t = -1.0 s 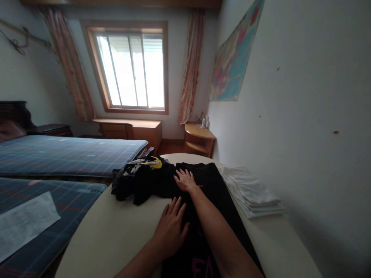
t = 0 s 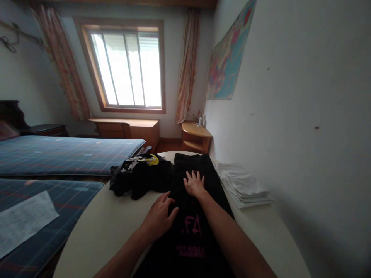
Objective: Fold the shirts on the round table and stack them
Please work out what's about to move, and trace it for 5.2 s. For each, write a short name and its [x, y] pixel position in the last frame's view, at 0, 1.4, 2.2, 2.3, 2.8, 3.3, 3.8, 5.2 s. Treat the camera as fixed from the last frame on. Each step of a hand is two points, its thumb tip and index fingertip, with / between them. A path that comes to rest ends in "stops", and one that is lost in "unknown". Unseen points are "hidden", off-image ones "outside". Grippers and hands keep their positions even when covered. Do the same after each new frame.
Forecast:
black T-shirt with pink lettering: [191, 212] [198, 222] [200, 235] [198, 235] [199, 236] [201, 240] [200, 235] [204, 243]
left hand: [176, 208]/[175, 203] [173, 215]/[180, 207] [181, 220]/[188, 212] [185, 223]/[192, 212] [191, 214]/[195, 215] [194, 218]/[199, 213] [193, 220]/[198, 218] [199, 240]/[210, 240]
right hand: [184, 178]/[187, 172] outside outside outside outside/[219, 266] outside outside outside

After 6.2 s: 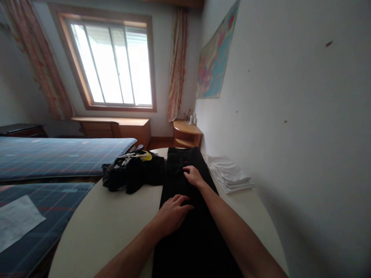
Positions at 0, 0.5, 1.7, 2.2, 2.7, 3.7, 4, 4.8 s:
black T-shirt with pink lettering: [192, 212] [193, 213] [193, 219] [193, 215] [194, 219] [190, 197] [188, 197] [191, 235]
left hand: [185, 212]/[194, 206] [188, 214]/[195, 211] outside outside outside [169, 185]/[169, 175] [172, 240]/[177, 225] [175, 274]/[181, 260]
right hand: [185, 172]/[182, 169] [185, 175]/[183, 170] [199, 245]/[192, 217] outside/[193, 263] outside [196, 200]/[190, 188] [204, 243]/[193, 224] outside

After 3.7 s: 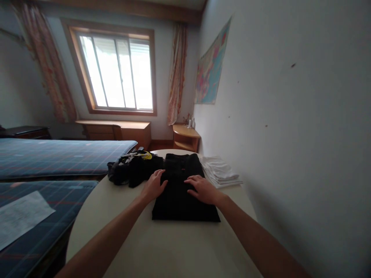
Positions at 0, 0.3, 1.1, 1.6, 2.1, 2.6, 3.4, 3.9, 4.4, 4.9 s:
black T-shirt with pink lettering: [184, 189] [183, 188] [183, 216] [183, 220] [183, 223] [186, 211] [183, 203] [184, 208] stops
left hand: [166, 179]/[167, 171] [167, 222]/[173, 210] [169, 243]/[174, 235] [166, 224]/[169, 209] [162, 234]/[166, 223] [171, 172]/[173, 169] [168, 165]/[168, 159] [177, 180]/[177, 172] [174, 190]/[177, 180] [162, 185]/[162, 178]
right hand: [189, 191]/[184, 181] [194, 225]/[186, 211] outside/[191, 272] [196, 223]/[194, 212] [198, 230]/[199, 224] [200, 172]/[197, 169] [194, 165]/[192, 161] [187, 174]/[188, 168] [178, 196]/[177, 185] [199, 186]/[200, 180]

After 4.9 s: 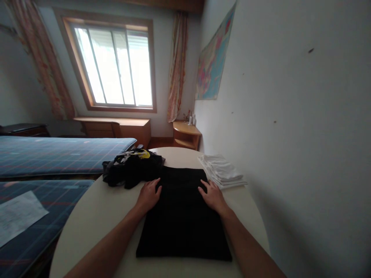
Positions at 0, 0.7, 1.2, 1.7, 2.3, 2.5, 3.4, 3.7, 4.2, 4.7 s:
left hand: [160, 186]/[160, 179] [161, 178]/[158, 171] [163, 173]/[162, 171] unknown
right hand: [199, 188]/[201, 180] [202, 181]/[202, 173] [198, 178]/[199, 174] [198, 171]/[202, 169] [215, 187]/[215, 180] [219, 204]/[219, 197] [217, 204]/[214, 190] [211, 198]/[207, 189] [211, 199]/[206, 190] [212, 198]/[204, 190]

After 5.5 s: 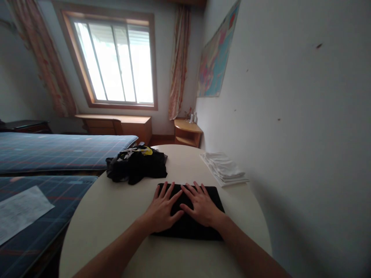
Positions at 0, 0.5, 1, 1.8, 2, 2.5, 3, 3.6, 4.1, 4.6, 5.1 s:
black T-shirt with pink lettering: [187, 213] [190, 212] [203, 209] [215, 170] [218, 155] [227, 158] [229, 164] stops
left hand: [183, 212]/[183, 189] [183, 212]/[183, 188] [172, 190]/[173, 180] [176, 200]/[172, 185] [176, 201]/[172, 185] [176, 201]/[172, 186] [176, 201]/[172, 186] [176, 201]/[172, 186] [176, 201]/[172, 186] [171, 192]/[169, 180] [148, 171]/[147, 164]
right hand: [180, 205]/[180, 186] [179, 183]/[181, 185] [194, 182]/[199, 186] [210, 150]/[213, 146] [214, 139]/[219, 135] [225, 142]/[230, 141] [231, 152]/[233, 150] [212, 162]/[220, 154] [212, 159]/[217, 155] [199, 171]/[203, 163] [195, 179]/[195, 176]

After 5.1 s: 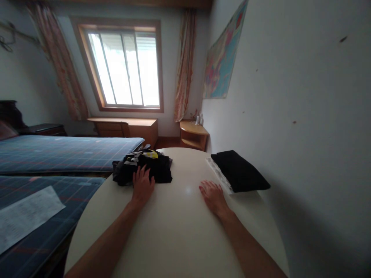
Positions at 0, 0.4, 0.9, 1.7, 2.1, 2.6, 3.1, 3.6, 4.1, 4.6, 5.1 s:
black T-shirt with yellow and white graphic: [147, 162] [161, 173] [171, 185] [190, 183] [186, 193] [178, 197] [180, 226] [173, 233] [173, 231] [170, 224] [170, 227]
left hand: [152, 177]/[151, 168] [176, 198]/[187, 193] [176, 198]/[174, 180] [177, 194]/[180, 194] [174, 199]/[172, 180] [155, 174]/[154, 175] [177, 202]/[179, 210] [176, 187]/[176, 186] [176, 199]/[177, 189] [165, 182]/[166, 175] [171, 193]/[173, 187]
right hand: [200, 186]/[200, 182] [189, 199]/[190, 178] [186, 188]/[188, 189] [199, 197]/[201, 184] [212, 177]/[212, 174] [217, 177]/[219, 171] [218, 177]/[218, 171] [193, 205]/[190, 188] [214, 175]/[210, 176] [209, 180]/[207, 183] [222, 174]/[221, 173]

